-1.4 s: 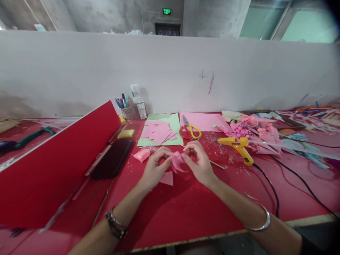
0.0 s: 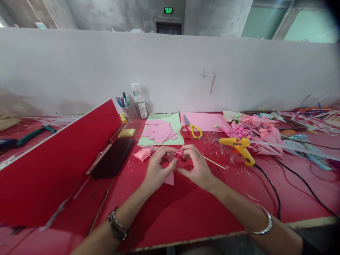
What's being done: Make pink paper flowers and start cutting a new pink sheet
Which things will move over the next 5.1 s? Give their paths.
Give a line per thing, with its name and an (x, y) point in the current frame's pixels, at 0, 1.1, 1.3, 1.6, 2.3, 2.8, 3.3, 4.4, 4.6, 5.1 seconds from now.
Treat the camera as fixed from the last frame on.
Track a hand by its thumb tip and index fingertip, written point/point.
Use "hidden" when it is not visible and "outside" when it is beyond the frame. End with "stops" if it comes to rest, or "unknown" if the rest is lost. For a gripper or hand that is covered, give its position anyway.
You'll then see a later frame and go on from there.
left hand: (176, 158)/(178, 154) (178, 160)/(184, 154) (176, 159)/(181, 154) (176, 159)/(179, 156) (177, 158)/(177, 153) (177, 159)/(177, 154) (180, 163)/(180, 155) (179, 164)/(182, 149) (178, 162)/(181, 147) (172, 154)/(177, 148)
right hand: (177, 167)/(183, 161) (178, 165)/(178, 157) (179, 164)/(179, 156) (180, 161)/(179, 154) (182, 156)/(178, 150) (182, 156)/(180, 151) (182, 155)/(181, 152) (182, 161)/(180, 151) (182, 160)/(181, 152) (182, 159)/(182, 151)

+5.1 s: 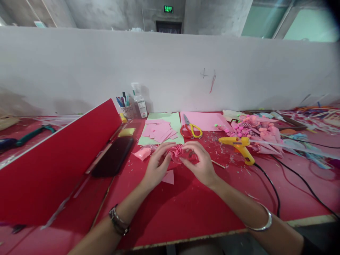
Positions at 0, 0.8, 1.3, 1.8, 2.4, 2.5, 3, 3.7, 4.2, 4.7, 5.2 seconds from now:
rolled pink paper flower: (176, 151) (175, 151) (174, 153) (174, 152) (176, 155) (177, 156) (179, 156) (177, 162) (176, 164) (183, 164) (186, 158)
left hand: (172, 153)/(177, 147) (169, 155)/(171, 154) (169, 153)/(169, 153) (168, 155)/(170, 154) (168, 157)/(170, 156) (169, 157)/(171, 156) (177, 161)/(177, 154) (183, 167)/(182, 156) (184, 172)/(184, 169) (184, 179)/(188, 170) (179, 157)/(183, 157)
right hand: (182, 158)/(182, 150) (180, 159)/(179, 154) (182, 161)/(175, 161) (181, 161)/(178, 153) (176, 165)/(176, 148) (177, 164)/(176, 149) (181, 158)/(178, 151) (179, 163)/(179, 160) (175, 176)/(173, 152) (176, 174)/(174, 169) (178, 163)/(177, 157)

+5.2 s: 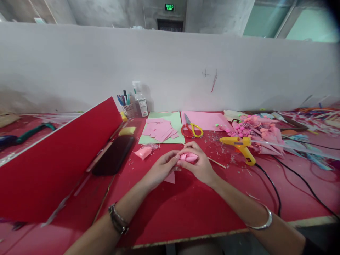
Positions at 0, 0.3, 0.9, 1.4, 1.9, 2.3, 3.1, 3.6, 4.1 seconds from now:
rolled pink paper flower: (188, 157) (187, 157) (185, 157) (186, 155) (190, 149) (189, 151) (186, 155) (183, 157) (184, 157)
pink paper cone: (171, 178) (171, 178) (171, 178) (171, 178) (171, 175) (169, 172) (171, 160) stops
left hand: (180, 156)/(184, 156) (181, 157)/(184, 155) (178, 155)/(180, 153) (179, 156)/(181, 153) (170, 184)/(175, 168) (169, 176)/(170, 172) (176, 162)/(174, 162) (174, 163)/(173, 158) (176, 163)/(174, 157)
right hand: (179, 162)/(178, 156) (178, 162)/(178, 155) (181, 161)/(178, 151) (182, 159)/(179, 153) (190, 148)/(188, 145) (191, 150)/(188, 146) (186, 156)/(184, 151) (181, 160)/(180, 153) (181, 160)/(179, 154)

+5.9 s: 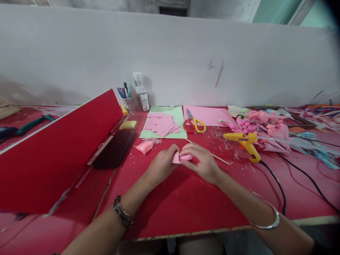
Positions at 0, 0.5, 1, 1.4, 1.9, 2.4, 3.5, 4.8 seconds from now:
pink paper cone: (176, 158) (175, 157) (174, 156) (174, 157) (175, 158) (176, 158) (179, 166) hidden
left hand: (180, 161)/(178, 158) (180, 161)/(182, 154) (181, 160)/(179, 158) (180, 161)/(178, 159) (180, 163)/(182, 161) (182, 163)/(183, 160) (187, 172)/(185, 171) (182, 156)/(183, 153)
right hand: (182, 162)/(179, 158) (183, 160)/(177, 144) (183, 155)/(180, 148) (183, 156)/(179, 152) (182, 158)/(181, 154) (182, 157)/(180, 154) (178, 173)/(176, 161) (182, 160)/(181, 154)

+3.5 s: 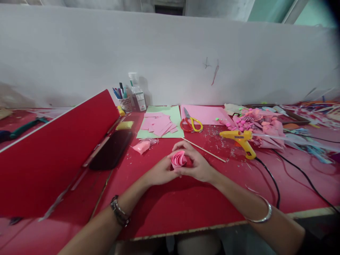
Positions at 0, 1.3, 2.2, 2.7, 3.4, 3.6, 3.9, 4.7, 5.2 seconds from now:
rolled pink paper flower: (179, 159) (182, 155) (185, 160) (184, 155) (180, 151) (181, 152) (180, 151) (169, 148) (168, 148)
pink paper cone: (175, 165) hidden hidden hidden hidden hidden hidden (170, 167) (172, 158)
left hand: (184, 171)/(182, 170) (178, 155)/(179, 152) (181, 159)/(184, 159) (186, 165)/(185, 144) (180, 158)/(181, 142) (184, 162)/(182, 143) (180, 157)/(182, 146) (173, 146)/(173, 140) (177, 149)/(168, 133)
right hand: (174, 172)/(171, 160) (179, 159)/(178, 153) (179, 163)/(183, 163) (175, 163)/(178, 158) (179, 158)/(175, 149) (178, 158)/(175, 151) (180, 159)/(175, 150) (175, 161)/(170, 159) (170, 168)/(170, 169)

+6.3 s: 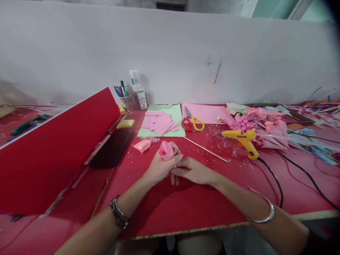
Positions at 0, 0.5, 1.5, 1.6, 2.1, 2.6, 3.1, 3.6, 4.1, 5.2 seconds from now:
rolled pink paper flower: (166, 149) (159, 146) (162, 135) (161, 135) (161, 136) (175, 139) (178, 136) stops
pink paper cone: (167, 155) (166, 156) (169, 144) (168, 143) (169, 143) (181, 144) hidden hidden hidden (183, 145)
small plastic bag of pink clay: (143, 145) (143, 145) (143, 145) (143, 145) (143, 145) (145, 143) (171, 146) (174, 150) (177, 149) (153, 141)
left hand: (183, 156)/(174, 156) (180, 158)/(173, 157) (174, 145)/(176, 145) (172, 144)/(175, 144) (173, 143)/(177, 143) (150, 147)/(141, 141) (170, 151)/(171, 142) (173, 154)/(173, 148) (177, 155)/(175, 153) (153, 142)/(152, 141)
right hand: (171, 170)/(172, 181) (176, 168)/(171, 179) (176, 157)/(173, 163) (176, 156)/(173, 163) (177, 155)/(174, 163) (186, 149)/(193, 158) (186, 147)/(182, 145) (183, 150)/(177, 146) (181, 155)/(177, 148) (203, 130)/(203, 143)

